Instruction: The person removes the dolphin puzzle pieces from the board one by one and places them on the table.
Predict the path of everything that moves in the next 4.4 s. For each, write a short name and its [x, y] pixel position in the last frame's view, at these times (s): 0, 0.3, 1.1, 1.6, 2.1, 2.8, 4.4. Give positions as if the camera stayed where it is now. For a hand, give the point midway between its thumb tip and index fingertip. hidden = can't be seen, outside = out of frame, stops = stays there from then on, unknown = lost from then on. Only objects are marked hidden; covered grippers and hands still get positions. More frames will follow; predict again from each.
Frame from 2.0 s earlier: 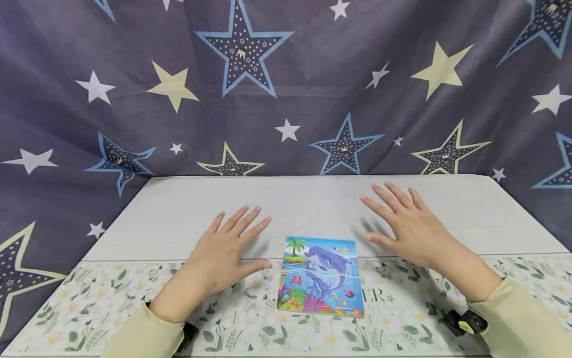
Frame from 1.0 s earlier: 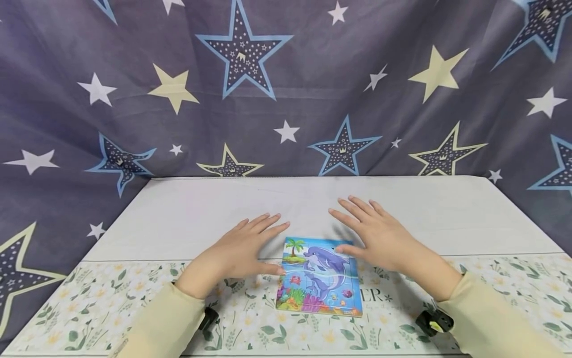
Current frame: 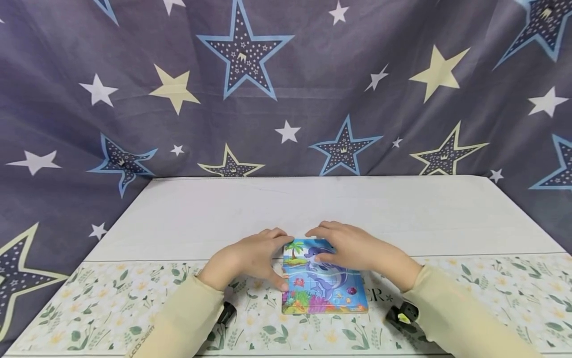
palm tree puzzle piece: [296, 253] [295, 253] [294, 254] [294, 254] [293, 254] [296, 252] [337, 213]
right hand: [304, 247] [296, 251] [294, 253] [293, 253] [292, 253] [296, 248] [333, 202]

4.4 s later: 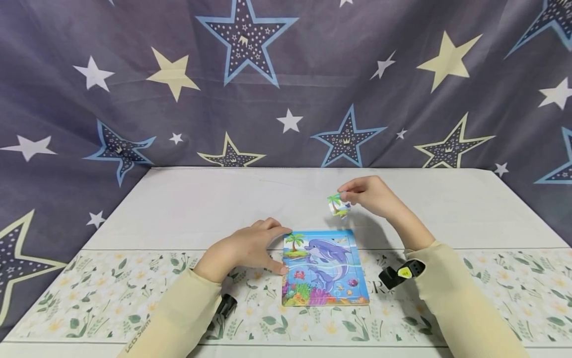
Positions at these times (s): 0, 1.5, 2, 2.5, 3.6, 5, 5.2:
palm tree puzzle piece: [339, 205] [366, 202] stops
right hand: [335, 193] [364, 194] [366, 196] [356, 192] [315, 212] [302, 246] [302, 247]

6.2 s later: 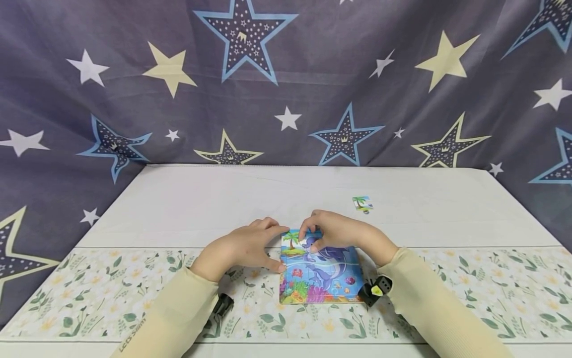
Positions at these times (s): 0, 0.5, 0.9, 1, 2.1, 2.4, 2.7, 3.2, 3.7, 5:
dolphin head puzzle piece: [312, 242] [313, 241] [315, 241] [315, 241] [319, 239] [321, 235] [329, 228] [343, 203] [358, 197] [388, 197]
right hand: [299, 246] [299, 243] [305, 239] [305, 239] [308, 234] [310, 229] [318, 222] [334, 197] [349, 188] [383, 191]

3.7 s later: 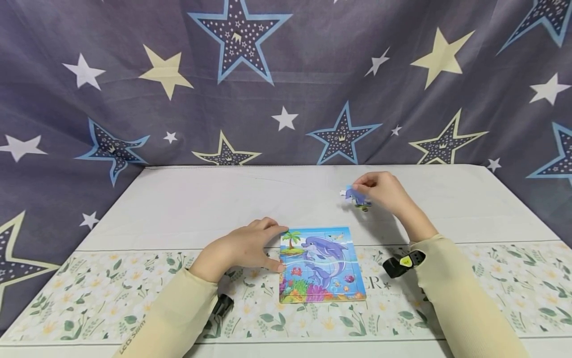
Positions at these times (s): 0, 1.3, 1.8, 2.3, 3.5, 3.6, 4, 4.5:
dolphin head puzzle piece: [356, 195] [385, 195] [387, 199] [385, 199] stops
right hand: [347, 187] [382, 188] [382, 190] [383, 192] [384, 194] [384, 194] [377, 188] [352, 191]

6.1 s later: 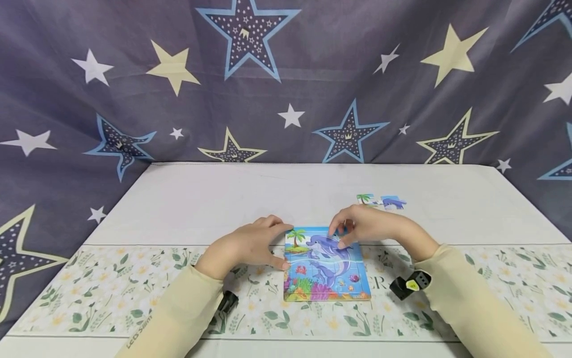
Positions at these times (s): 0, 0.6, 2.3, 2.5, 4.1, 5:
dolphin back and sky puzzle piece: [341, 240] [341, 240] [341, 237] [341, 236] [342, 238] [364, 218]
right hand: [328, 242] [327, 247] [327, 244] [327, 242] [332, 236] [352, 210]

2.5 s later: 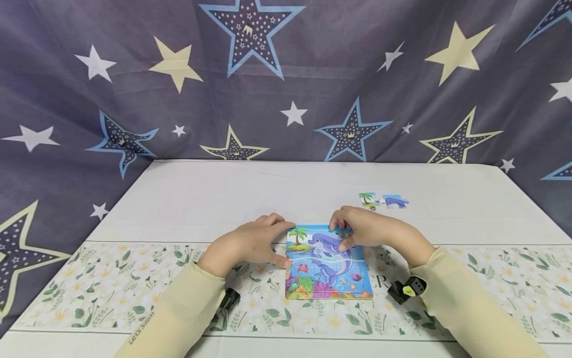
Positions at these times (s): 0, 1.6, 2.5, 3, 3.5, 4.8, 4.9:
dolphin back and sky puzzle piece: [343, 235] [344, 236] [367, 216] [387, 202] [397, 199] [421, 202] [422, 203]
right hand: [329, 240] [334, 234] [355, 208] [376, 193] [388, 189] [409, 191] [410, 191]

